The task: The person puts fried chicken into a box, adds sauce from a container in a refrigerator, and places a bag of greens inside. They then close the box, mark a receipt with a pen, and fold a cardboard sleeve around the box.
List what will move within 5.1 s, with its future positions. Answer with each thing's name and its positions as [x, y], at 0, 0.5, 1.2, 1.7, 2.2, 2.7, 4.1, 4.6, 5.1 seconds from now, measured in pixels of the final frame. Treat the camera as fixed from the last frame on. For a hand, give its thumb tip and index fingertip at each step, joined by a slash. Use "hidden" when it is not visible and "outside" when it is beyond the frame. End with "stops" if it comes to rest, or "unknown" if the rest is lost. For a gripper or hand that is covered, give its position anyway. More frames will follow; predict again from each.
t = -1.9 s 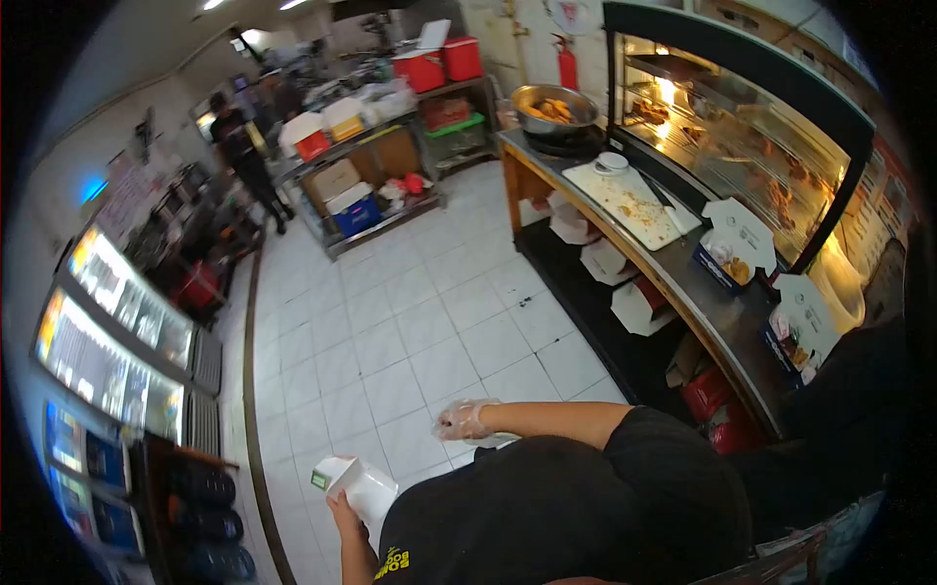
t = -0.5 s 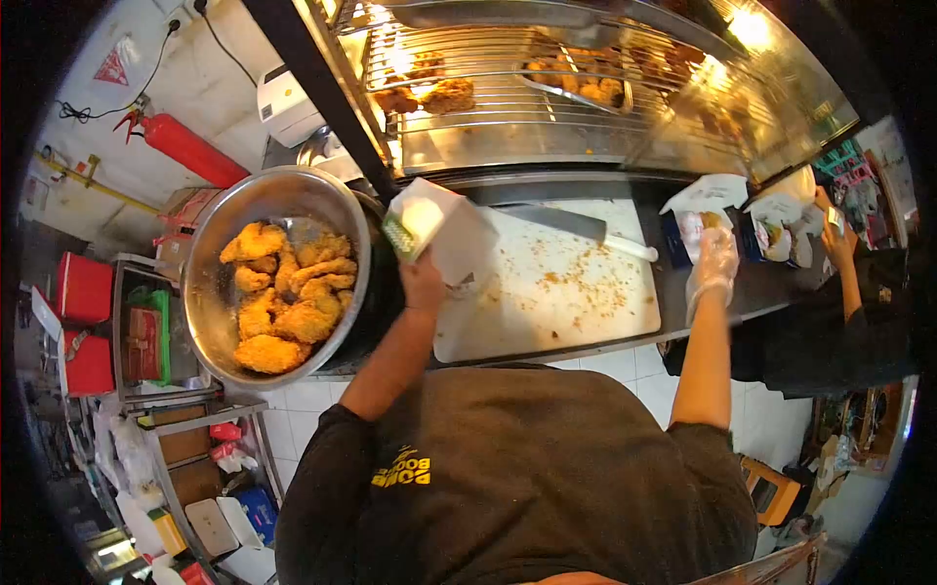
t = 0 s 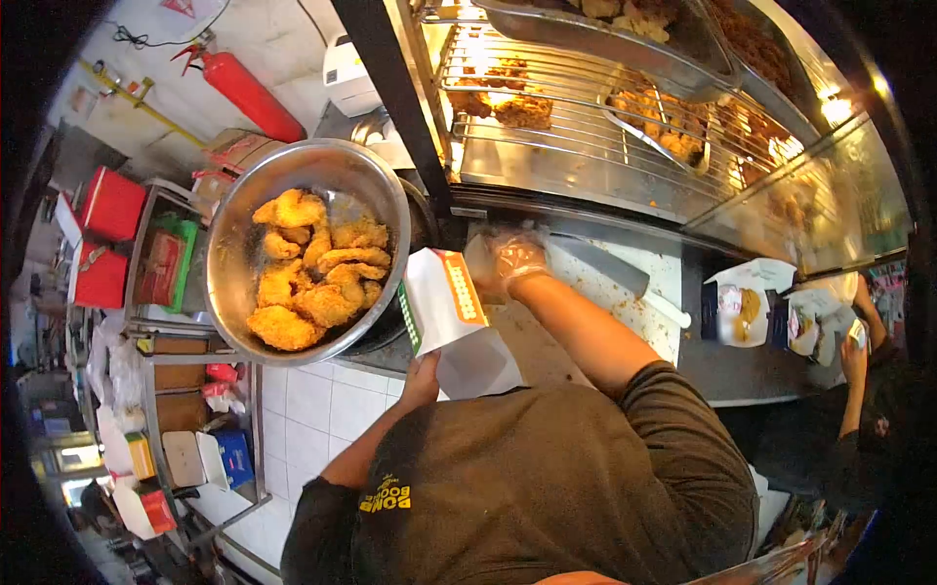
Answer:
white takeout box with green and orange lid: [458, 329] [493, 279] [531, 281] stops
small white digital scale: [485, 263] [505, 286] [534, 318] stops
steel tray of fried chicken bites: [608, 20] [608, 20] [608, 20] [608, 20] [608, 20] outside [579, 4] stops
left hand: [436, 348]/[445, 339] [468, 283]/[475, 275] [495, 313]/[479, 308] [481, 372]/[469, 353] outside unknown
right hand: [479, 278]/[496, 244] [516, 265]/[514, 253] [587, 305]/[593, 300] [561, 360]/[561, 348] [588, 334]/[587, 322] outside outside [572, 13]/outside [551, 19]/outside

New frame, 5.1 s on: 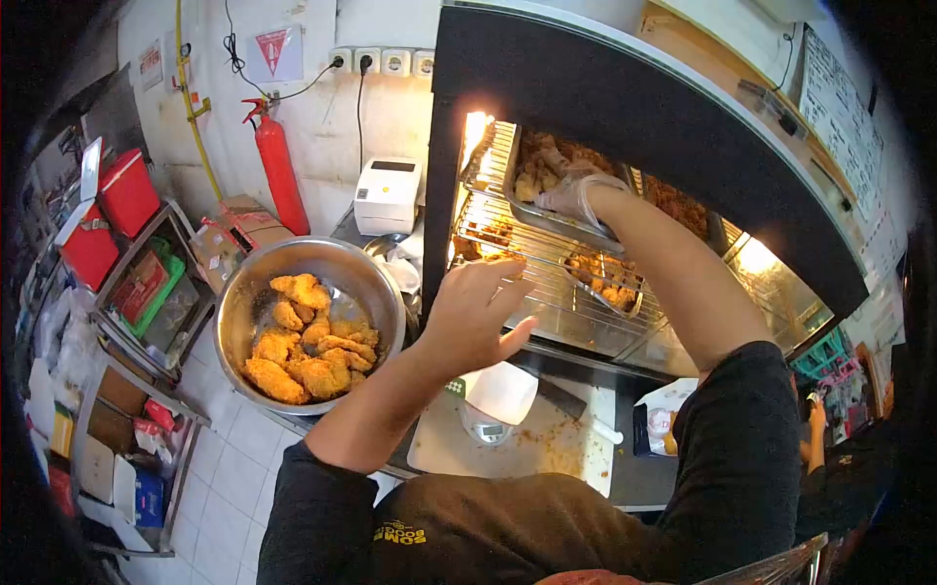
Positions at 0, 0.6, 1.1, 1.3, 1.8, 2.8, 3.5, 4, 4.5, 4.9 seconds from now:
handful of fried chicken bites: hidden [566, 184] [564, 174] [564, 200] [492, 383] [496, 393] stops
left hand: [526, 323]/[530, 285] [533, 232]/[535, 200] [488, 326]/[485, 305] [469, 366]/[461, 347] [415, 416]/[410, 400] [421, 426]/[418, 408] [480, 452]/[486, 432] [493, 461]/[492, 438] [498, 454]/[488, 451] [490, 457]/[483, 456]
right hand: [541, 203]/[561, 183] [564, 188]/[565, 180] [582, 184]/[572, 169] [577, 207]/[573, 195] [496, 390]/[483, 374] [507, 382]/[504, 374] [562, 179]/[575, 170] [599, 203]/[606, 179] [633, 205]/[637, 169] [568, 219]/[591, 217]

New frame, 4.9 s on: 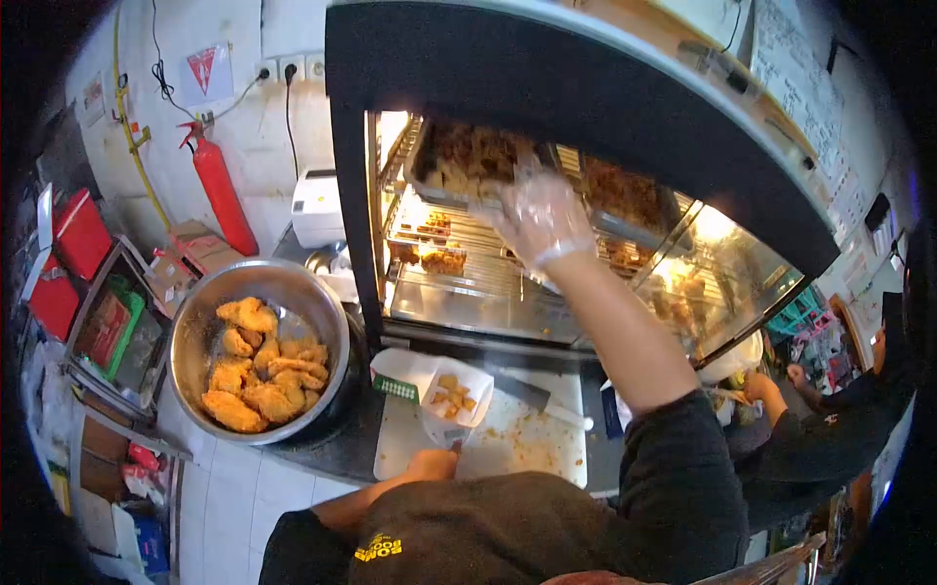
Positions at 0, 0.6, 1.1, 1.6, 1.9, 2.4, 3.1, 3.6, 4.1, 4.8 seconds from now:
steel tray of crispy chicken skin and crumbs: [627, 197] [627, 197] [627, 197] [618, 194] [585, 195] [525, 274] [432, 493] [359, 523] [329, 569] [361, 540]
handful of crispy chicken skin: hidden hidden hidden hidden hidden hidden [384, 479] [384, 479] [315, 529] [442, 342]
left hand: [455, 460]/[449, 460] [453, 458]/[451, 454] [434, 441]/[438, 429] [433, 446]/[437, 435] [431, 440]/[433, 430] [277, 296]/[335, 284] [341, 539]/[339, 510] [317, 581]/[315, 558] outside outside
right hand: [490, 210]/[519, 204] [480, 185]/[509, 153] [622, 241]/[625, 231] [589, 221]/[600, 210] [587, 243]/[590, 222] [612, 410]/[595, 400] [574, 488]/[551, 488] [354, 581]/[314, 525] outside/[262, 577] [415, 419]/[414, 400]

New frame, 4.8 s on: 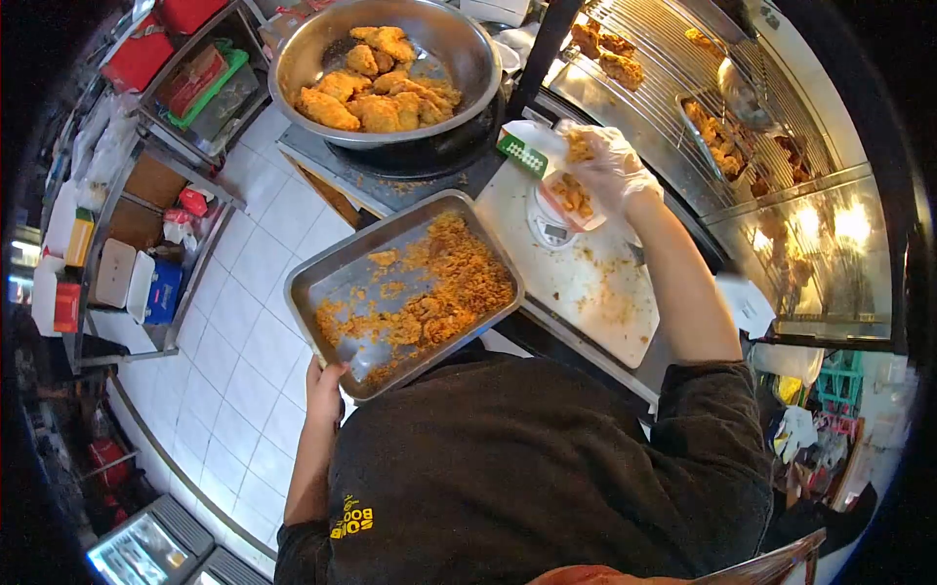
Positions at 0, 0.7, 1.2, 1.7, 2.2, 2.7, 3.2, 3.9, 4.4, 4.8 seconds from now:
handful of crispy chicken skin: [580, 146] [574, 198] stops
small pinch of crispy chicken skin: [384, 259] [384, 259] [384, 259] [384, 259] [384, 259] [365, 274] [573, 160] [580, 185] hidden hidden
left hand: [342, 366]/[340, 344] [355, 392]/[345, 371] [353, 395]/[347, 379] [364, 390]/[358, 372] [363, 390]/[357, 373] [364, 388]/[358, 371] [352, 387]/[344, 369] [350, 392]/[340, 369] stops
right hand: [553, 170]/[558, 154] [643, 123]/[641, 104] [582, 170]/[581, 167] [429, 313]/[422, 291] [407, 331]/[414, 309] [370, 278]/[377, 263] [572, 168]/[577, 161] [597, 165]/[611, 169] [700, 127]/[699, 127] [626, 162]/[618, 141]

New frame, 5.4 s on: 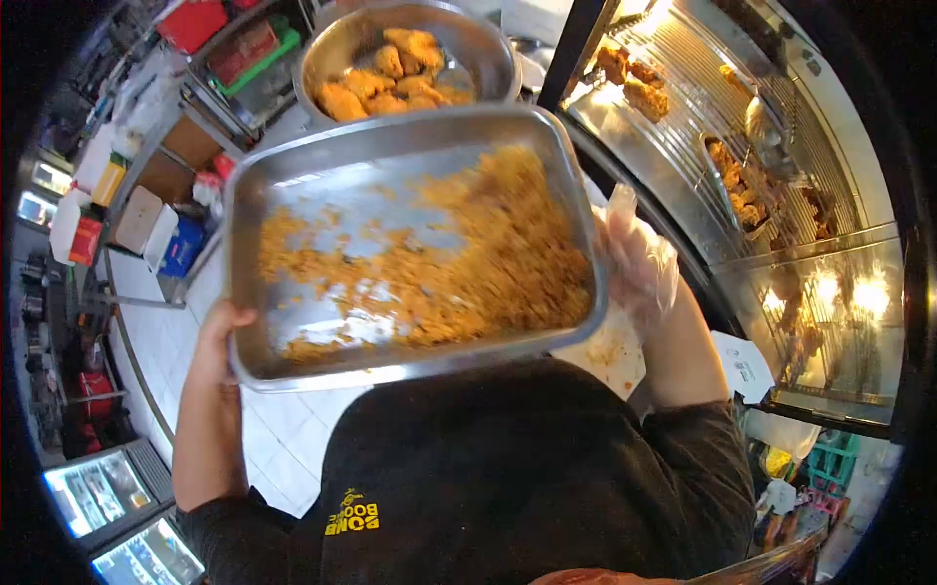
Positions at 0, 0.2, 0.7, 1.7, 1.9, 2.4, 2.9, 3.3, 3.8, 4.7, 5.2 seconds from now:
steel tray of crispy chicken skin and crumbs: [414, 246] [449, 202] [673, 114] [834, 151] [832, 152] [832, 152] [832, 152] [832, 152] [832, 152] hidden hidden
left hand: [244, 312]/[261, 281] [260, 205]/[297, 193] outside [336, 246]/[339, 254] [355, 241]/[356, 249] [383, 256]/[381, 262] [376, 286]/[376, 290] [404, 276]/[410, 278] [470, 198]/[467, 222] [549, 208]/[534, 211] [538, 197]/[529, 207]
right hand: [603, 216]/[557, 212] [634, 241]/[602, 225] [809, 317]/[780, 241] [862, 149]/[837, 132] [874, 146]/[855, 151] [850, 78]/[850, 90] [798, 124]/[804, 116] [655, 196]/[680, 175] [471, 315]/[469, 263] [714, 311]/[714, 305] [558, 301]/[556, 271]

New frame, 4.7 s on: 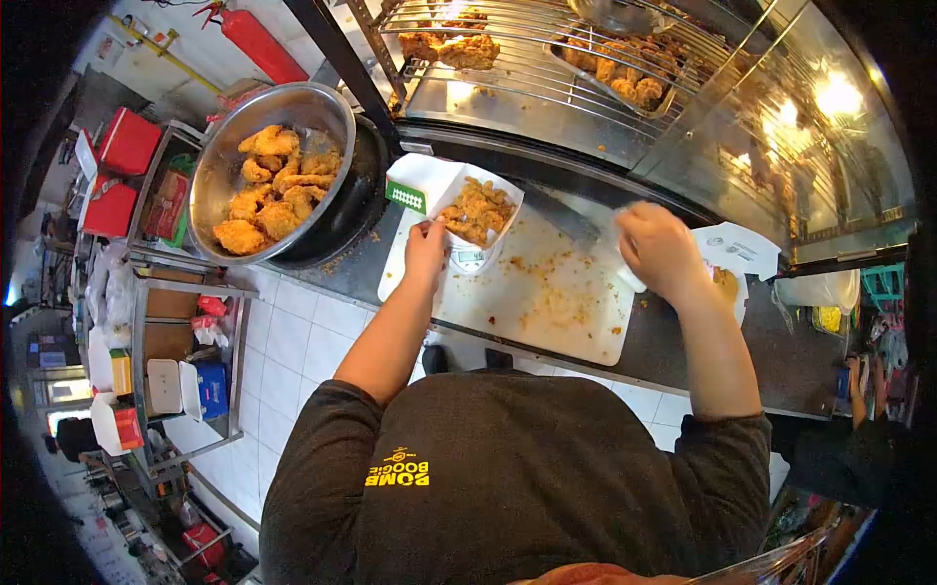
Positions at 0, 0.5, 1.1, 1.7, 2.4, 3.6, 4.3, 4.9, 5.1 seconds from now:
white takeout box with green and orange lid: [463, 203] [463, 204] [459, 210] [273, 458] outside [123, 544] outside hidden hidden
handful of crispy chicken skin: [477, 211] [478, 211] [473, 221] [283, 473] outside outside hidden hidden hidden
white printed paper receipt: hidden hidden hidden hidden hidden [535, 430] [589, 437] hidden hidden
left hand: [441, 219]/[436, 226] [436, 209]/[436, 221] [430, 219]/[437, 231] [244, 476]/[254, 458] outside unknown
right hand: [638, 231]/[637, 224] [497, 294]/[481, 268] [528, 283]/[525, 261] [270, 456]/[263, 433] outside [598, 521]/[668, 476] [631, 426]/[667, 401] unknown

